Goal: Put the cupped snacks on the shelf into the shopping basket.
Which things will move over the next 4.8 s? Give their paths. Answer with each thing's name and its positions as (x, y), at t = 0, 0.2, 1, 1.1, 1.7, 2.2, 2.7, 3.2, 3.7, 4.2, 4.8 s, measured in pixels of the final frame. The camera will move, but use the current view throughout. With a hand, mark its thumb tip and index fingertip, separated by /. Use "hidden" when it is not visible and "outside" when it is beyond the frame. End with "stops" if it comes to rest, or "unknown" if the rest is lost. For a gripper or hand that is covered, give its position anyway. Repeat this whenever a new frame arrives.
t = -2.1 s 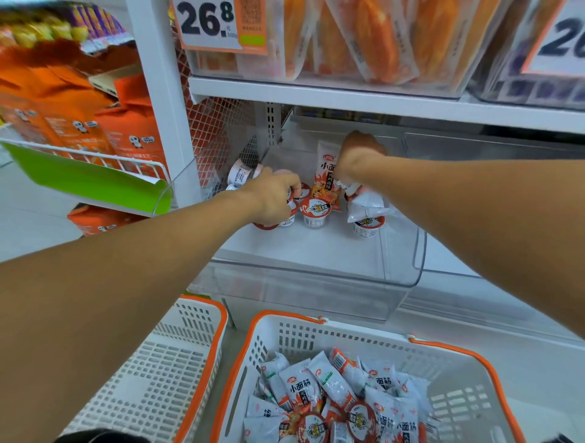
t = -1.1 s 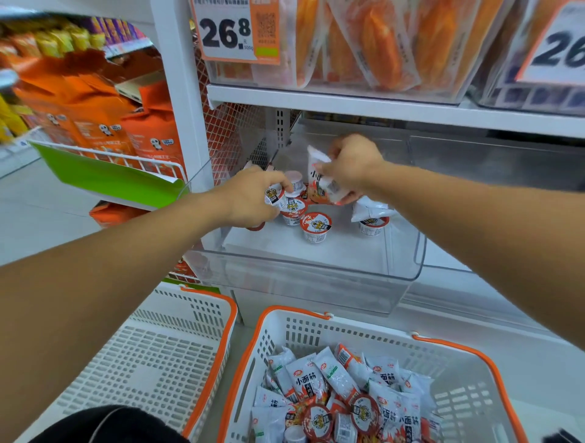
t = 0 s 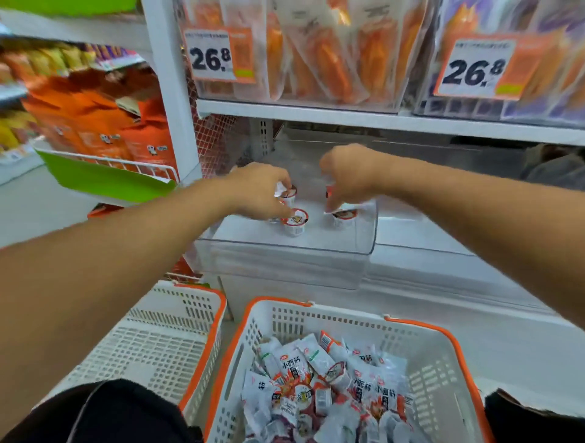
white and orange snack packet: (344, 206) (344, 206) (340, 215) (338, 216) (332, 212) (333, 212) (321, 209) (338, 190) (387, 376) hidden hidden
bunch of red-lidded white snack cups: hidden hidden (266, 201) (267, 201) (267, 208) (258, 221) (239, 238) (258, 194) (289, 394) hidden hidden
bunch of red-lidded white snack cups: (294, 221) (294, 221) (294, 221) (294, 221) (294, 221) (294, 221) (294, 221) (294, 221) (294, 221) (294, 221) (323, 213)
left hand: (297, 214)/(288, 186) (291, 225)/(277, 168) (271, 214)/(274, 173) (273, 212)/(275, 176) (269, 212)/(268, 206) (266, 222)/(266, 225) (234, 261)/(246, 244) (268, 213)/(270, 195) (285, 430)/(308, 404) (280, 200)/(276, 163) (275, 206)/(262, 192)
right hand: (325, 212)/(330, 187) (315, 219)/(323, 199) (324, 223)/(331, 213) (322, 221)/(332, 215) (312, 217)/(306, 197) (310, 221)/(304, 197) (298, 216)/(296, 199) (312, 200)/(306, 182) (389, 406)/(346, 365) (306, 216)/(300, 171) (313, 228)/(313, 205)

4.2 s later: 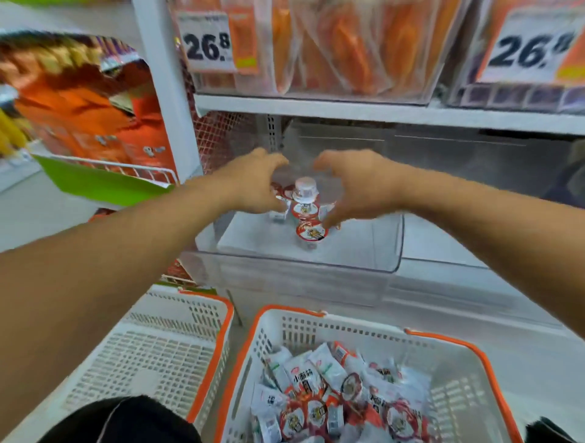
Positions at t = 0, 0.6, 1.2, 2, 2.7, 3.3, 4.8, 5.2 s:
bunch of red-lidded white snack cups: (279, 209) (279, 200) (278, 191) (303, 380) hidden hidden hidden hidden
bunch of red-lidded white snack cups: (312, 234) (345, 225) (334, 217) (354, 423) hidden hidden hidden hidden
pair of red-lidded white snack cups: (260, 197) (260, 197) (260, 197) (260, 197) (268, 199) (278, 204) hidden hidden
pair of red-lidded white snack cups: (305, 201) (305, 201) (305, 201) (305, 201) (312, 216) (329, 214) hidden hidden
left hand: (289, 206)/(285, 164) (283, 209)/(270, 195) (285, 203)/(274, 194) (306, 406)/(314, 379) (287, 207)/(275, 174) (284, 204)/(279, 194) (309, 309)/(302, 269) (265, 255)/(259, 242)
right hand: (319, 227)/(311, 175) (326, 235)/(325, 208) (312, 215)/(328, 206) (355, 427)/(347, 419) (300, 232)/(301, 208) (323, 227)/(321, 214) (364, 321)/(360, 282) (343, 260)/(361, 273)

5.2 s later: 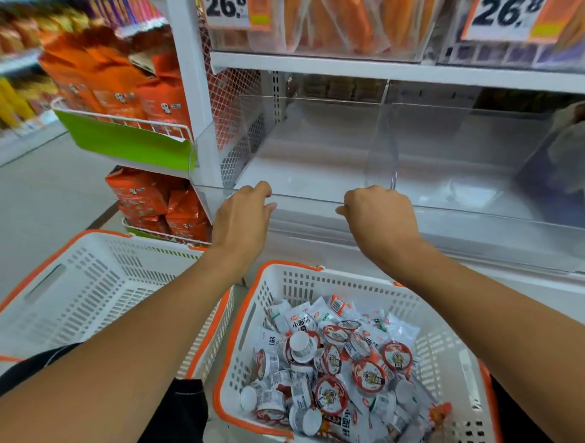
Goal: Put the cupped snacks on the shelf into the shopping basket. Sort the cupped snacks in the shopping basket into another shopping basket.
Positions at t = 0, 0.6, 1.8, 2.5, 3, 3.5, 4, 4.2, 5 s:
white shopping basket with orange handles: (355, 358) (355, 358) (351, 349) (468, 374) stops
white shopping basket with orange handles: (110, 306) (110, 306) (110, 306) (110, 306) (170, 320) (231, 338) stops
clear plastic shelf bin: (302, 169) (299, 208) stops
pair of red-lidded white snack cups: hidden hidden hidden hidden hidden (386, 405) (393, 406) (395, 406) (399, 371)
left hand: (272, 200)/(266, 189) (322, 205)/(317, 174) (238, 322)/(237, 331) (289, 329)/(276, 307) (258, 360)/(260, 342) (395, 360)/(378, 317) outside/(398, 363) (391, 428)/(387, 373) (386, 370)/(387, 350)
right hand: (340, 202)/(356, 213) (393, 203)/(406, 179) (470, 354)/(476, 341) (296, 355)/(303, 326) (286, 313)/(288, 295) (419, 365)/(433, 342) (427, 434)/(418, 369) (432, 422)/(419, 363) (390, 429)/(395, 364)

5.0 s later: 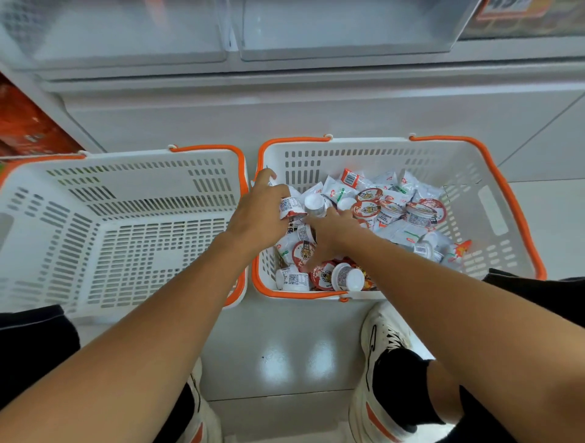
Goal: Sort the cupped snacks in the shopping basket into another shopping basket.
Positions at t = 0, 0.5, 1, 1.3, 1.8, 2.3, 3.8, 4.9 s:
pair of red-lidded white snack cups: (291, 206) (273, 208) (274, 209) (250, 196) (155, 276) (132, 252) stops
pair of red-lidded white snack cups: (315, 208) (306, 214) (294, 243) (293, 208) (169, 263) (147, 248) (147, 248) hidden
bunch of red-lidded white snack cups: hidden hidden hidden hidden hidden (311, 207) (272, 164) (122, 260)
bunch of red-lidded white snack cups: hidden hidden hidden hidden hidden (344, 213) (319, 189) (176, 262)
left hand: (289, 217)/(288, 199) (281, 216)/(270, 193) (283, 217)/(272, 197) (259, 203)/(245, 186) (142, 274)/(131, 265) (308, 213)/(308, 193) (289, 176)/(269, 152) (300, 230)/(306, 189)
right hand: (303, 268)/(306, 216) (291, 267)/(304, 224) (307, 261)/(296, 231) (305, 220)/(306, 199) (185, 267)/(193, 245) (341, 243)/(343, 201) (300, 185)/(303, 169) (338, 266)/(327, 207)

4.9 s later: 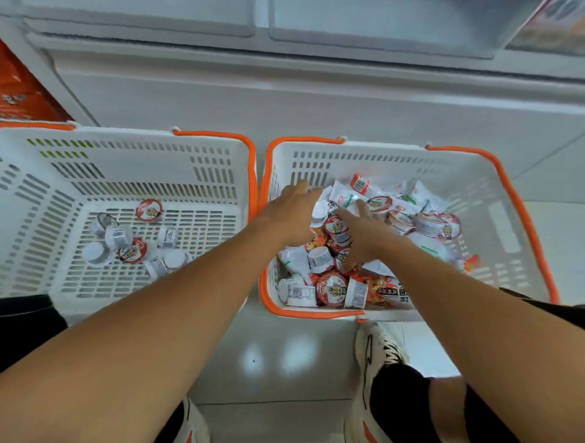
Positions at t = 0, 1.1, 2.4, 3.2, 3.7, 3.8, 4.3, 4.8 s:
bunch of red-lidded white snack cups: (322, 212) (336, 226) (248, 167) (183, 247) (150, 288) (150, 288) (150, 288) hidden
bunch of red-lidded white snack cups: (340, 233) (352, 232) (335, 187) (187, 250) stops
bunch of red-lidded white snack cups: hidden (357, 292) (357, 292) (357, 292) (357, 292) (357, 292) (357, 292) (378, 267)
left hand: (308, 232)/(319, 188) (338, 248)/(339, 211) (257, 176)/(257, 146) (184, 164)/(178, 160) (336, 291)/(325, 249) (338, 298)/(332, 247) (335, 307)/(343, 262) (337, 304)/(347, 277)
right hand: (345, 273)/(336, 209) (340, 247)/(340, 225) (323, 175)/(315, 157) (258, 179)/(255, 178) (349, 261)/(346, 254) (359, 249)/(358, 244) (372, 301)/(342, 285) (380, 271)/(391, 263)

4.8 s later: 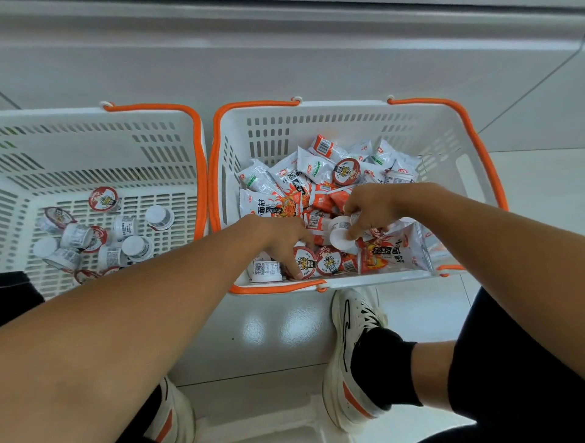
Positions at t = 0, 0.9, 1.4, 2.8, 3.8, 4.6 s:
bunch of red-lidded white snack cups: (303, 259) (295, 187) (89, 244) hidden hidden hidden
bunch of red-lidded white snack cups: (344, 234) (332, 194) (122, 238) hidden hidden hidden
bunch of red-lidded white snack cups: hidden hidden hidden (297, 204) (353, 177) (348, 183)
bunch of red-lidded white snack cups: (329, 261) (329, 261) hidden (316, 251) (412, 201) (378, 197)
left hand: (304, 276)/(315, 247) (301, 206)/(296, 185) (92, 242)/(68, 248) (300, 221)/(300, 207) (351, 196)/(353, 171) (360, 194)/(336, 190)
right hand: (345, 238)/(355, 228) (335, 198)/(351, 196) (121, 246)/(143, 237) (314, 256)/(313, 240) (416, 214)/(403, 200) (377, 211)/(377, 197)

